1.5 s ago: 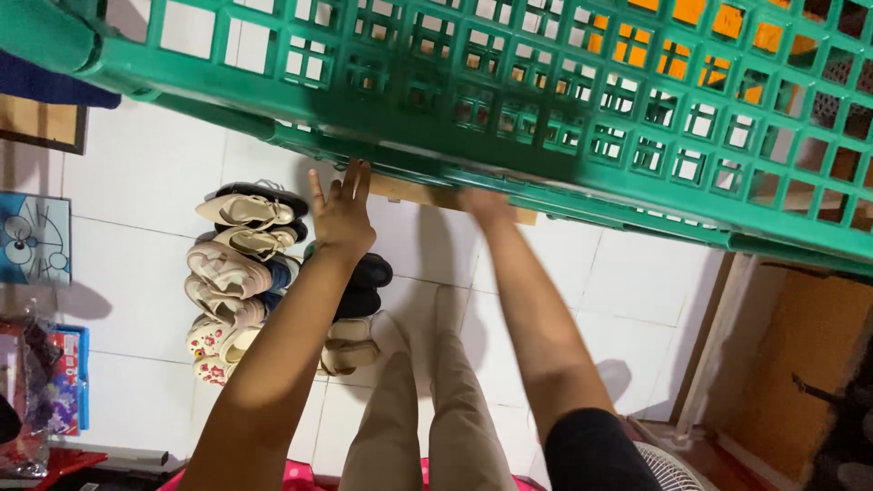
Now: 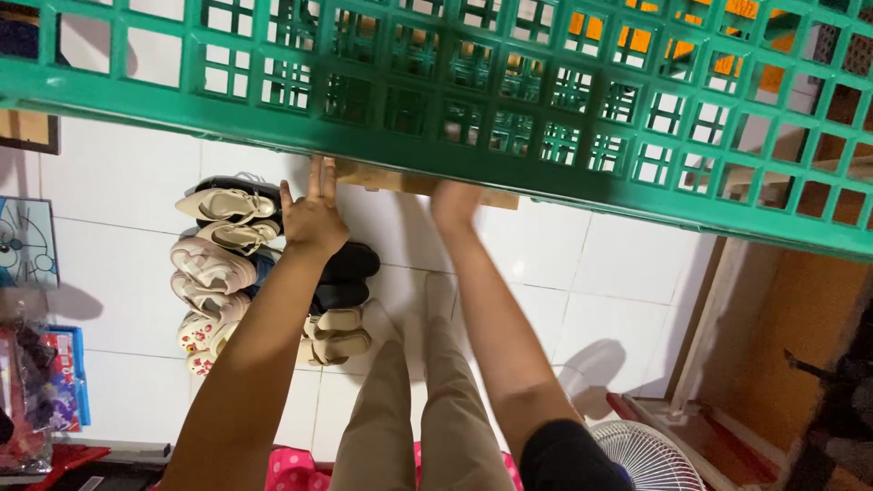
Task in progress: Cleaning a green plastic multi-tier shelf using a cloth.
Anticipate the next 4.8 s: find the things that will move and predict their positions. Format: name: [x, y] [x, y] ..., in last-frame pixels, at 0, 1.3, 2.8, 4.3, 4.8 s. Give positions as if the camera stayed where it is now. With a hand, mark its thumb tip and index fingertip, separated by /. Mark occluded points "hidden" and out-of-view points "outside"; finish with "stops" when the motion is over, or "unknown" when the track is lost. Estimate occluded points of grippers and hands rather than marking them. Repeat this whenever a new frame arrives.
white checkered cloth: hidden [456, 221] [574, 235] outside outside
left hand: [333, 219]/[327, 158] [334, 229]/[329, 187] [348, 200]/[351, 112] [556, 167]/outside [557, 164]/outside
right hand: [454, 166]/[454, 137] [475, 265]/[461, 202] [572, 281]/[580, 222] outside outside

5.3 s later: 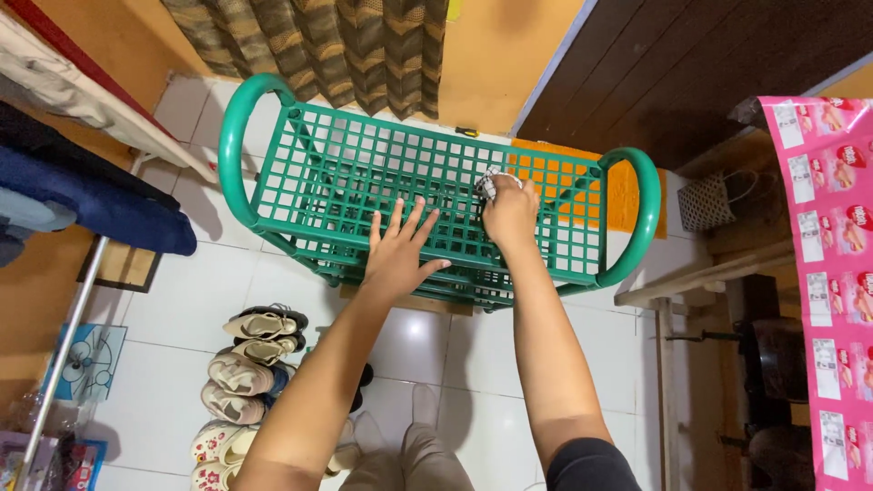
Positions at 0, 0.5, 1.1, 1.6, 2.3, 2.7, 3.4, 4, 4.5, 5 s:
white checkered cloth: [495, 185] [488, 208] [560, 243] [480, 219] [574, 244] [494, 251] [648, 292] [601, 271] [604, 225] [592, 172]
left hand: [447, 266]/[436, 211] [447, 267]/[436, 212] [445, 267]/[436, 212] [447, 265]/[439, 210] [449, 263]/[440, 207] [450, 263]/[442, 206] [477, 256]/[473, 216] [559, 263]/[568, 227] [551, 263]/[559, 230] [563, 263]/[567, 227]
right hand: [494, 200]/[491, 181] [491, 236]/[477, 209] [558, 267]/[553, 238] [475, 242]/[474, 215] [563, 268]/[569, 238] [493, 270]/[500, 242] [624, 314]/[657, 282] [578, 297]/[603, 259] [587, 239]/[607, 210] [591, 155]/[596, 148]

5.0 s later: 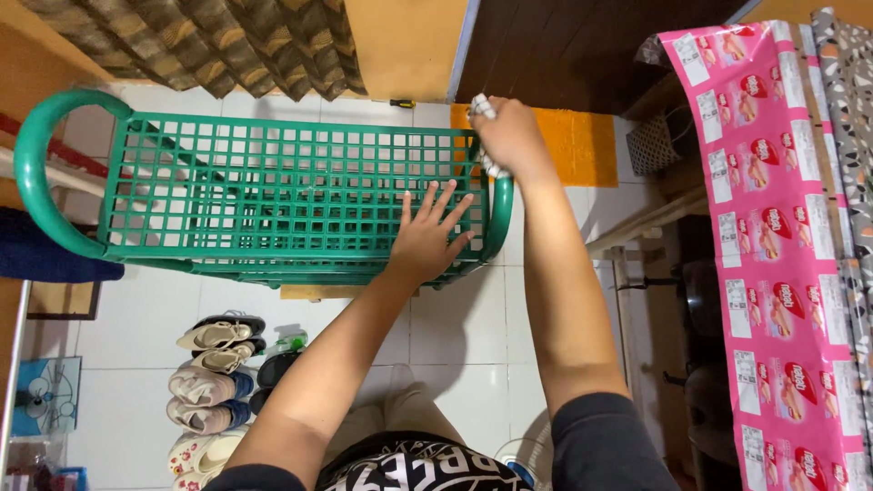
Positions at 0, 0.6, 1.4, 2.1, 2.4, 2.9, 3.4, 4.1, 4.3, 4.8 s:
white checkered cloth: [484, 132] [491, 138] [489, 219] [513, 112] [528, 135] [480, 163] [481, 193] [503, 256] [515, 264] hidden
left hand: [471, 236]/[470, 196] [469, 236]/[467, 196] [467, 237]/[470, 196] [472, 238]/[469, 195] [473, 235]/[468, 193] [473, 234]/[469, 192] [473, 233]/[467, 192] [469, 228]/[467, 186] [472, 229]/[475, 189] [421, 287]/[419, 272]
right hand: [477, 115]/[485, 105] [485, 127]/[486, 121] [479, 233]/[491, 197] [506, 100]/[502, 107] [520, 138]/[512, 145] [490, 184]/[483, 154] [492, 218]/[484, 187] [504, 249]/[499, 229] [521, 259]/[521, 230] [490, 208]/[480, 194]

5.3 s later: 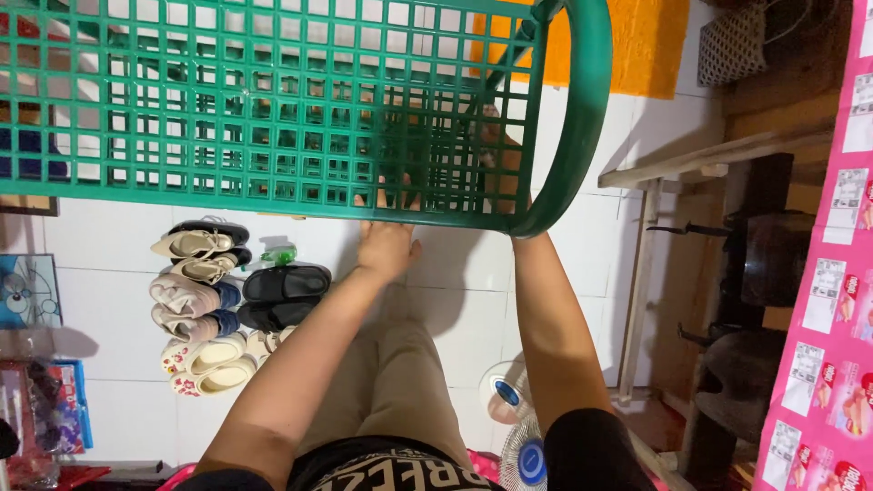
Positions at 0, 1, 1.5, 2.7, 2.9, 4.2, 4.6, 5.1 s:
white checkered cloth: hidden [454, 298] [357, 373] [357, 286] [371, 243] [326, 144] [244, 126] [206, 132]
left hand: [418, 245]/[417, 193] [408, 298]/[416, 260] [349, 376]/[346, 331] [330, 288]/[343, 269] [310, 257]/[292, 229] [173, 113]/[149, 99] [178, 121]/[155, 106] [186, 122]/[164, 107]
right hand: [500, 144]/[480, 121] [458, 304]/[467, 282] [360, 363]/[360, 348] [360, 296]/[372, 271] [374, 255]/[381, 233] [328, 168]/[319, 149] [255, 148]/[235, 123] [228, 160]/[197, 132]

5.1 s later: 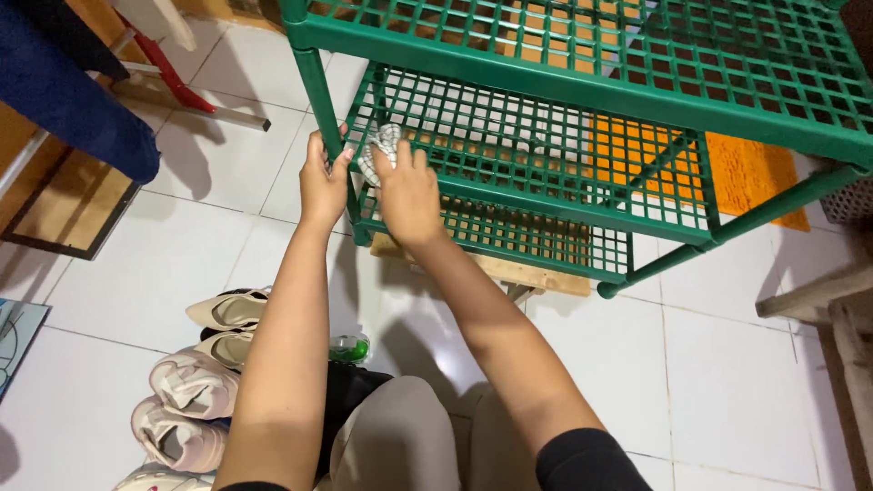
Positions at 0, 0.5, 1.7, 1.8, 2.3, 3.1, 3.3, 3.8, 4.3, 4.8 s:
white checkered cloth: [381, 151] [443, 172] [609, 199] [556, 188] [381, 137] [422, 80] [421, 84] [420, 98] [425, 180] hidden
left hand: [351, 151]/[340, 132] [350, 152]/[339, 139] [347, 159]/[335, 142] [347, 158]/[335, 141] [341, 156]/[329, 141] [341, 146]/[331, 129] [340, 143]/[331, 127] [342, 146]/[329, 130] [340, 153]/[327, 136] [514, 193]/[480, 140]
right hand: [382, 189]/[374, 147] [438, 207]/[441, 166] [595, 216]/[609, 196] [545, 204]/[561, 185] [383, 163]/[382, 138] [427, 68]/[425, 62] [446, 62]/[442, 45] [440, 108]/[412, 97] [455, 194]/[422, 177] [559, 133]/[556, 113]

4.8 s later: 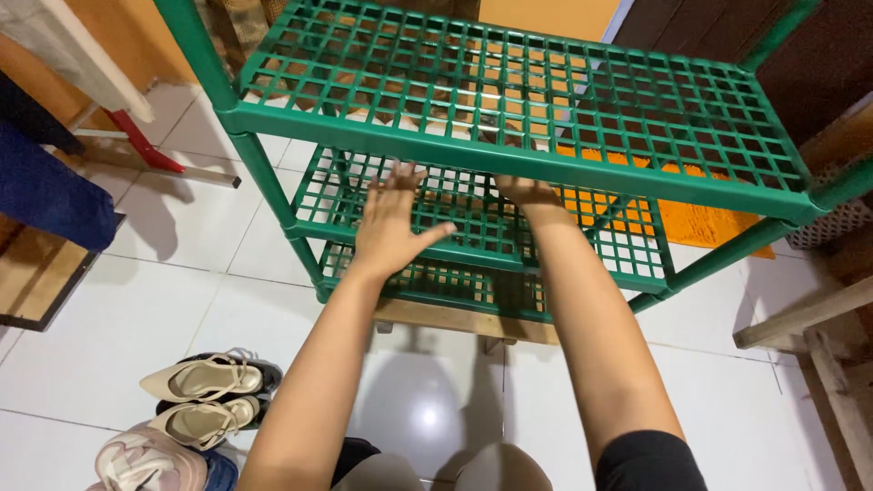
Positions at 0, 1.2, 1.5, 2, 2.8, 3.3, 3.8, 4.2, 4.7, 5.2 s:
white checkered cloth: hidden [611, 151] [602, 174] [584, 217] [569, 343] [538, 352] [470, 348] [473, 329] [457, 344] [454, 347]
left hand: [446, 224]/[410, 176] [464, 258]/[416, 180] [464, 262]/[417, 183] [461, 256]/[412, 178] [453, 242]/[417, 163] [491, 288]/[483, 258] [470, 357]/[456, 326] [442, 327]/[462, 312] [440, 363]/[437, 333] [439, 370]/[430, 311]
right hand: [500, 160]/[495, 141] [612, 180]/[608, 168] [596, 175]/[588, 156] [599, 240]/[576, 220] [575, 348]/[578, 326] [569, 341]/[538, 323] [498, 352]/[492, 346] [489, 340]/[490, 324] [471, 349]/[465, 315] [481, 366]/[467, 308]

